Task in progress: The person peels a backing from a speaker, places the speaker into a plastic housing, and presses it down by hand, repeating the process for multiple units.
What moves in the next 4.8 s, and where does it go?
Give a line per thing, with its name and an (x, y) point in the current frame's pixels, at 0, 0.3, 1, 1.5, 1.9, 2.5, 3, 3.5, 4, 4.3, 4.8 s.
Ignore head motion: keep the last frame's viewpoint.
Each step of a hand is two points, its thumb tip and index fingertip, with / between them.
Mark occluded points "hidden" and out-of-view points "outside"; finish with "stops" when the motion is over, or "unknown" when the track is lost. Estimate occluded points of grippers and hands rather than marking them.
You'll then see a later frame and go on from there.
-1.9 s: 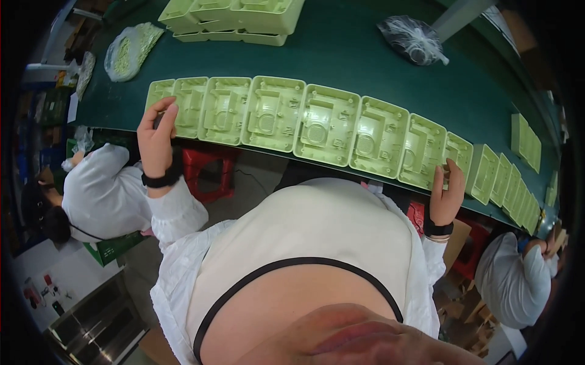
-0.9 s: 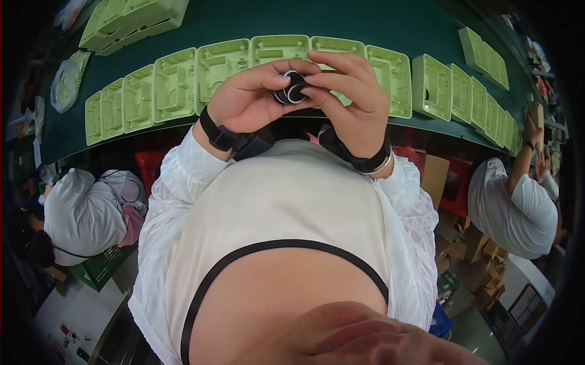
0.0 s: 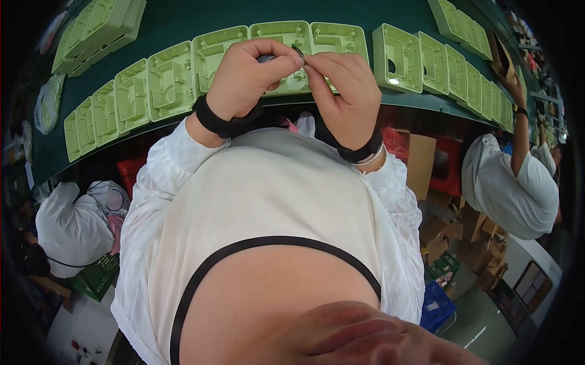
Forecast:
stack of round black speakers: (266, 59) (279, 62) (307, 84) (310, 89) hidden hidden hidden hidden hidden hidden hidden
round black speaker: (298, 52) (309, 59) (333, 92) (334, 96) (333, 95) (345, 67) (327, 68) (326, 70) (324, 69) (323, 68) (321, 63)
left hand: (297, 61)/(297, 61) (305, 68)/(304, 66) (325, 97)/(323, 92) (327, 102)/(322, 97) (319, 91)/(319, 95) (312, 79)/(319, 78) (299, 67)/(305, 26) (303, 64)/(307, 25) (300, 64)/(304, 26) stops
right hand: (312, 71)/(312, 59) (319, 76)/(319, 67) (339, 97)/(340, 90) (339, 102)/(341, 97) (399, 162)/(401, 154) (352, 76)/(357, 68) (334, 64)/(332, 57) (333, 65)/(335, 68) (338, 69)/(339, 70) (336, 68)/(335, 69) (328, 71)/(330, 47)

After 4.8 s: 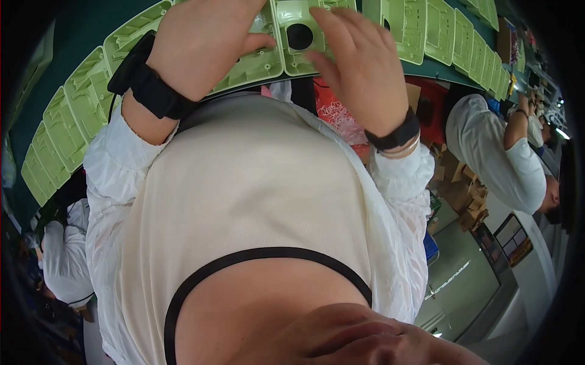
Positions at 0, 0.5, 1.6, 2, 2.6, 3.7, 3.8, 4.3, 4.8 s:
stack of round black speakers: hidden hidden hidden hidden (229, 56) (164, 41) (165, 41) (190, 61) (208, 61)
round black speaker: hidden hidden hidden hidden hidden (211, 12) (209, 14) (236, 38) (255, 44)
left hand: (266, 38)/outside (265, 38)/outside (281, 43)/(293, 5) (277, 44)/(281, 1) (213, 10)/outside (211, 30)/(216, 26) (212, 30)/(214, 25) (228, 58)/(220, 46) (239, 58)/(237, 47)
right hand: (310, 46)/(313, 12) (286, 77)/(290, 35) (304, 69)/(312, 30) (307, 67)/(303, 34) (254, 44)/(244, 1) (244, 27)/(236, 11) (242, 31)/(232, 18) (257, 45)/(250, 32) (269, 53)/(264, 38)

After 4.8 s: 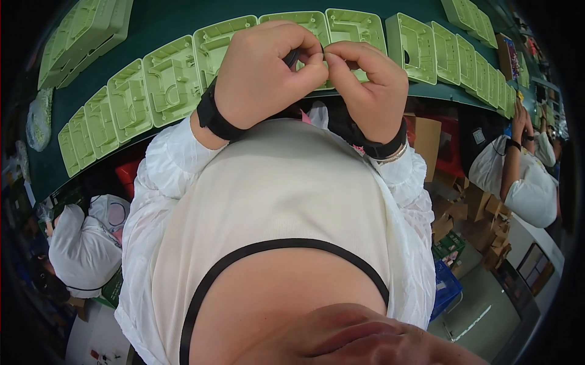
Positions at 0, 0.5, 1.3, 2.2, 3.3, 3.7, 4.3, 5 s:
stack of round black speakers: (292, 57) (296, 62) (240, 68) hidden hidden hidden hidden hidden
round black speaker: (323, 52) (323, 52) (296, 54) (288, 66) (282, 69) stops
left hand: (313, 59)/(312, 52) (320, 63)/(312, 55) (265, 46)/(274, 51) (269, 65)/(267, 12) (265, 72)/(260, 18) (264, 73)/(260, 17) (264, 70)/(258, 21) (266, 72)/(263, 23)
right hand: (330, 60)/(328, 51) (330, 59)/(325, 50) (401, 143)/(403, 138) (299, 62)/(298, 54) (292, 63)/(295, 66) (293, 62)/(296, 65) (294, 74)/(291, 46) (286, 91)/(282, 63)

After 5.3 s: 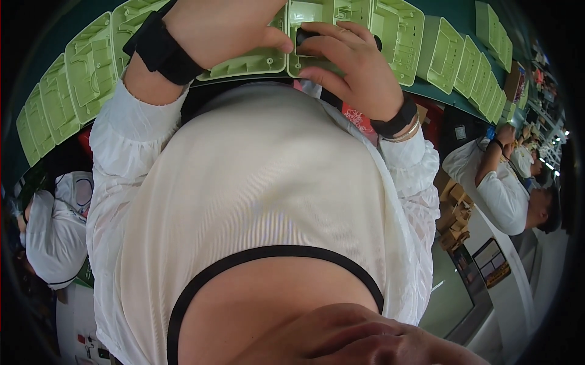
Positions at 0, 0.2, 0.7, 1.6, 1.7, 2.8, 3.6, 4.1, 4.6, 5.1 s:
stack of round black speakers: hidden hidden hidden (200, 24) (198, 27) (172, 69) (139, 51) (138, 43) (141, 62) (136, 82)
round black speaker: hidden hidden hidden (200, 25) (199, 28) (175, 65) (201, 18) (177, 12) (168, 28) (205, 70)
thin white backing ring: hidden hidden hidden hidden hidden hidden (202, 17) (311, 58) (361, 90) (385, 110)
left hand: (286, 39)/outside (288, 41)/outside (285, 35)/outside outside outside (156, 2)/(209, 10) (179, 36)/(188, 32) (178, 28)/(182, 23) (175, 47)/(173, 43) (172, 87)/(176, 78)
right hand: (307, 77)/(303, 46) (304, 70)/(308, 36) (310, 65)/(308, 40) (234, 17)/outside (229, 21)/(207, 1) (192, 47)/(176, 37) (222, 3)/outside (208, 34)/(182, 23) (203, 44)/(190, 35) (390, 117)/(387, 115)

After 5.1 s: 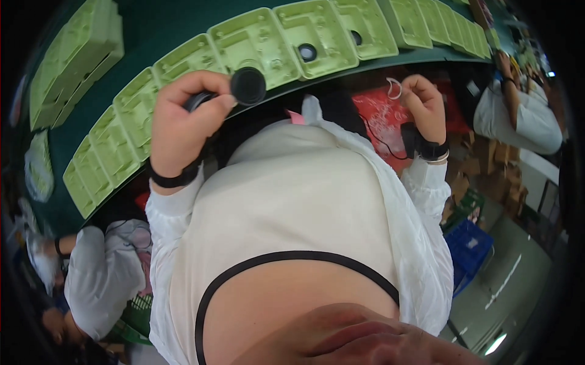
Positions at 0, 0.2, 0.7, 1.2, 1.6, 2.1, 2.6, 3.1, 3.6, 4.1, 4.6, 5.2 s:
stack of round black speakers: (198, 100) (206, 84) (216, 114) hidden hidden hidden hidden hidden hidden hidden hidden hidden
round black speaker: (248, 86) (254, 80) (258, 82) (247, 55) (251, 69) (252, 71) (247, 72) (248, 73) (240, 70) (244, 70) stops
left hand: (227, 100)/(229, 94) (228, 91)/(231, 87) (230, 86)/(239, 86) (218, 90)/(200, 57) (254, 102)/(229, 53) (253, 106)/(228, 56) stops
right hand: (400, 93)/(397, 92) (413, 121)/(418, 120) (287, 86)/(282, 71) (264, 49)/(261, 42) (256, 59)/(251, 55) (258, 62)/(254, 59) (256, 64)/(259, 63) (258, 67)/(257, 64) (266, 63)/(249, 44) (262, 77)/(246, 56) (265, 79)/(246, 66) (266, 75)/(253, 63)

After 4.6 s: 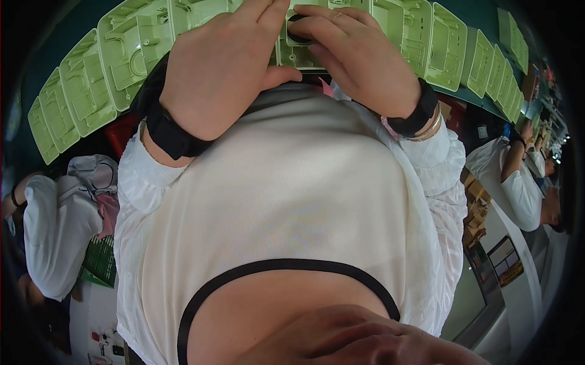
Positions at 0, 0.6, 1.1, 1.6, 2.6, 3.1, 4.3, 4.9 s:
stack of round black speakers: hidden hidden hidden (198, 33) (189, 40) (197, 29) (196, 43) (202, 69)
round black speaker: hidden hidden hidden (202, 32) outside (285, 3) (252, 3) (249, 27)
thin white backing ring: hidden hidden hidden (202, 32) outside (283, 3) hidden hidden
left hand: (286, 76)/(281, 2) (287, 77)/(281, 2) (301, 52)/outside outside (244, 21)/(254, 13) (247, 23)/(258, 18) (250, 25)/(250, 22) (250, 54)/(245, 50)
right hand: (320, 50)/(303, 23) (323, 45)/(314, 23) (320, 52)/(299, 36) (281, 29)/outside outside outside (288, 35)/(279, 22) (289, 46)/(285, 35)

